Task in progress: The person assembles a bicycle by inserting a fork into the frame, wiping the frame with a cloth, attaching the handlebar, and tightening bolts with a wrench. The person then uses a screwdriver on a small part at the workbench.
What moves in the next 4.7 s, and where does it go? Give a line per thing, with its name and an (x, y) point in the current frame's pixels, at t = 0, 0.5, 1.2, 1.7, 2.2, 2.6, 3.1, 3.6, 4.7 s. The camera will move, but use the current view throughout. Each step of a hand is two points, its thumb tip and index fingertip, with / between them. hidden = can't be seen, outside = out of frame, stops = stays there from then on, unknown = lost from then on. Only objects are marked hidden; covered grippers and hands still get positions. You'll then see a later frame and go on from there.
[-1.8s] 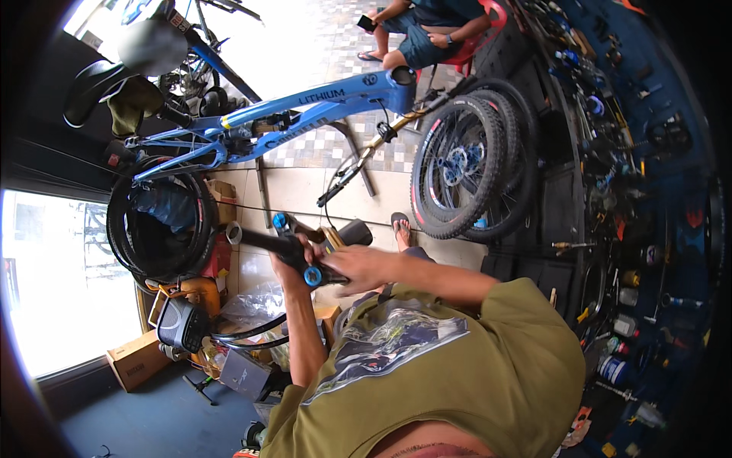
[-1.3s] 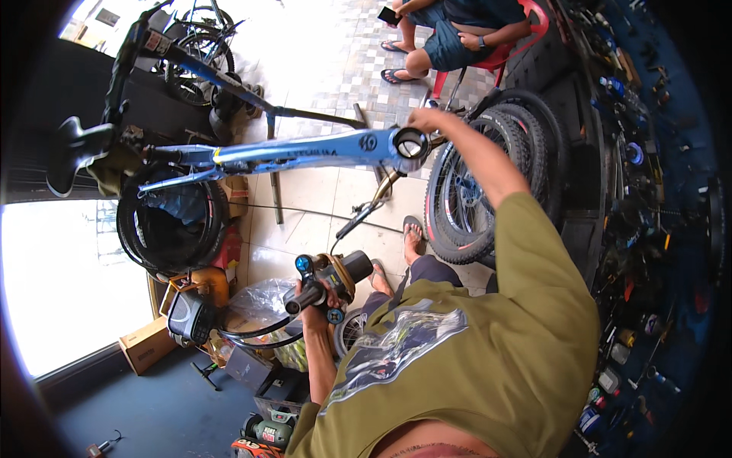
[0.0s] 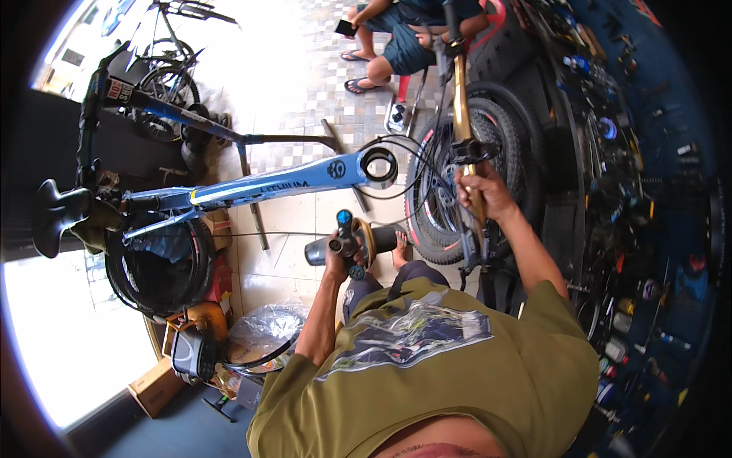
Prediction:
suspension fork with gold legs and mudguard: (355, 244) (388, 218) (389, 208) (393, 205) (402, 202) (391, 203) (404, 204) (405, 204) (389, 208)
gold handlebar with black stem: (467, 151) (483, 173) (438, 153) (420, 145) (401, 142) (401, 138) (405, 140) stops
left hand: (334, 230)/(359, 243) (374, 190)/(394, 204) (383, 169)/(402, 182) (380, 159)/(403, 180) (385, 155)/(406, 174) (388, 156)/(403, 177) (387, 154)/(409, 166) (384, 152)/(407, 170) (381, 148)/(396, 157)
right hand: (464, 181)/(458, 174) (475, 212)/(505, 149) (455, 199)/(444, 117) (441, 197)/(416, 124) (427, 191)/(391, 118) (427, 189)/(386, 120) (418, 186)/(386, 117) (413, 192)/(381, 124) (392, 187)/(376, 122)

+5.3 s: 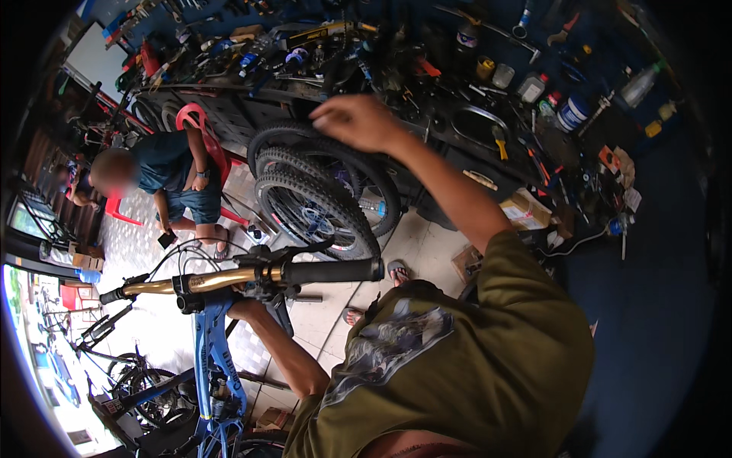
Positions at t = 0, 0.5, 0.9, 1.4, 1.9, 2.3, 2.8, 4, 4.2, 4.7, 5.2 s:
suspension fork with gold legs and mudguard: (274, 302) (268, 289) (270, 286) (270, 290) (274, 308) (272, 282) (282, 294) stops
yellow folding hex key set: hidden hidden (407, 100) (429, 50) (475, 181) (377, 317) (255, 311) (261, 311) (254, 311) (246, 303) (242, 296)
left hand: (213, 293)/(218, 278) (222, 324)/(229, 312) (222, 324)/(230, 312) (223, 328)/(231, 316) (217, 297)/(226, 285) (217, 290)/(222, 270) (222, 282)/(223, 259) (224, 286)/(231, 264) (220, 290)/(225, 268) (225, 283)/(227, 262) (220, 289)/(220, 261)
right hand: (320, 127)/(316, 118) (401, 93)/(404, 88) (394, 94)/(396, 90) (434, 53)/(429, 46) (510, 177)/(485, 171) (375, 319)/(362, 304) (271, 313)/(244, 301) (262, 329)/(245, 299) (263, 322)/(233, 296) (265, 310)/(226, 289) (266, 301)/(224, 296)

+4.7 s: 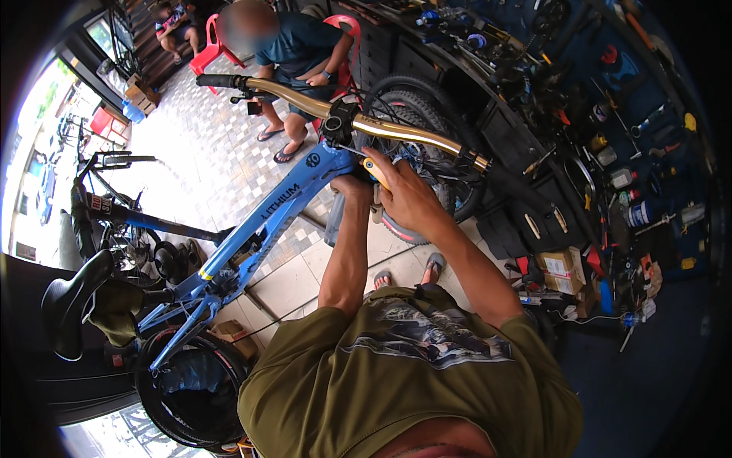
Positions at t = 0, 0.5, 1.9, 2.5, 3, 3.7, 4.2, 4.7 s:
yellow folding hex key set: (376, 173) (378, 163) (379, 166) (377, 163) (376, 164) (370, 156) (374, 161) (373, 167)
right hand: (386, 191)/(369, 147) (391, 185)/(365, 151) (375, 178)/(384, 139) (377, 175)/(385, 154) (383, 174)/(391, 157) (367, 171)/(380, 152) (381, 174)/(385, 159) (381, 173)/(380, 152)

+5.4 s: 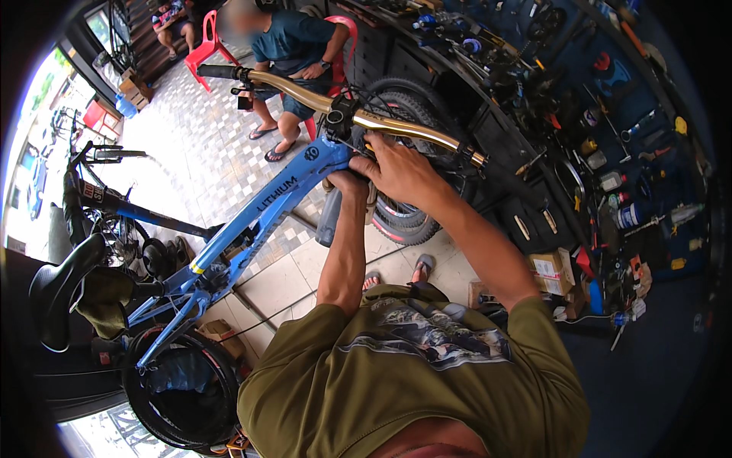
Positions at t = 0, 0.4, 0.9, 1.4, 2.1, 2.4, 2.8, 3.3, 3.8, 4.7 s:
suspension fork with gold legs and mudguard: (371, 197) (370, 197) (371, 195) (372, 201) (370, 208) (368, 212) (363, 204) (363, 201) (384, 196) (377, 178)
yellow folding hex key set: (371, 149) (367, 157) (372, 155) (370, 158) (365, 162) (378, 193) (376, 196) (456, 244) (547, 280) (618, 243)
left hand: (321, 152)/(341, 131) (322, 153)/(344, 140) (323, 153)/(345, 140) (323, 153)/(344, 138) (320, 158)/(337, 141) (322, 162)/(338, 147) (321, 162)/(337, 149) (321, 175)/(335, 166) (361, 198)/(339, 206) (532, 157)/(531, 155)
right hand: (366, 160)/(372, 141) (371, 170)/(377, 150) (372, 162)/(377, 151) (366, 155)/(377, 151) (355, 170)/(364, 171) (349, 177)/(358, 185) (345, 177)/(354, 187) (440, 247)/(447, 237) (539, 266)/(542, 267) (616, 246)/(621, 243)

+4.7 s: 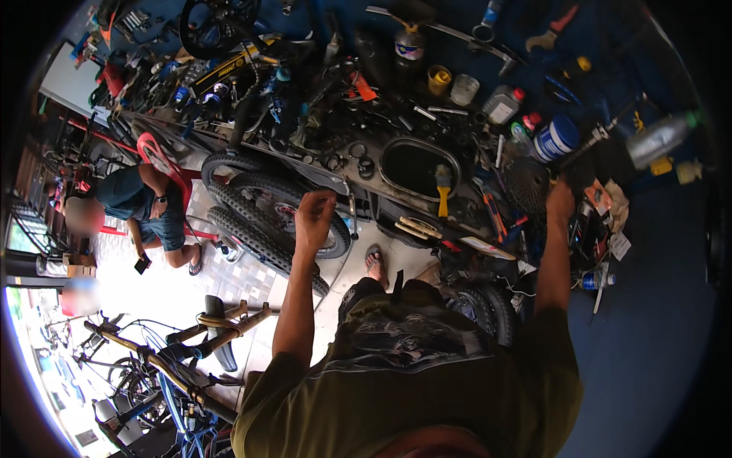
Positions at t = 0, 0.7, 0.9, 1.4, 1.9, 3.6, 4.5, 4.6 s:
yellow-handled brush: (443, 191) (443, 191) (442, 189) (442, 170) (443, 167) (447, 166) (434, 148) (433, 149)
small metal ring part: (358, 150) (358, 150) (358, 150) hidden hidden (379, 158) (385, 167) (386, 165)
left hand: (332, 199)/(332, 194) (346, 158)/(354, 143) (349, 160)/(352, 142) (348, 165)/(349, 142) (351, 164)/(348, 147) (374, 168)/(370, 158) (389, 171)/(384, 167) (391, 170)/(385, 166)
right hand: (553, 187)/(560, 177) (460, 213)/(436, 203) (450, 210)/(433, 203) (449, 183)/(438, 171) (448, 178)/(438, 165) (435, 175)/(436, 167) (415, 147)/(414, 154) (415, 148)/(414, 155)

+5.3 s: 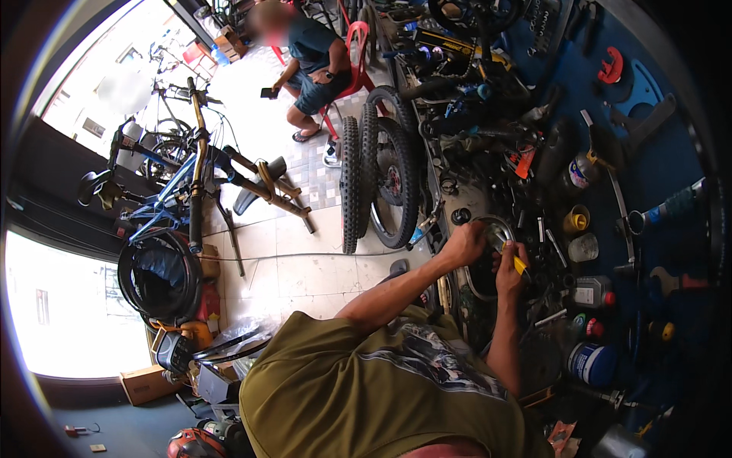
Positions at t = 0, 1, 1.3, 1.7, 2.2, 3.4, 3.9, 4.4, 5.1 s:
yellow-handled brush: (516, 260) (514, 262) (504, 278) (510, 264) (510, 263) (515, 259) (515, 266) (518, 274) (515, 260)
right hand: (508, 242)/(502, 247) (511, 248)/(509, 246) (498, 269)/(505, 271) (509, 248)/(502, 256) (503, 250)/(500, 257) (508, 242)/(502, 249) (511, 252)/(505, 259) (510, 261)/(511, 272) (516, 245)/(511, 256)

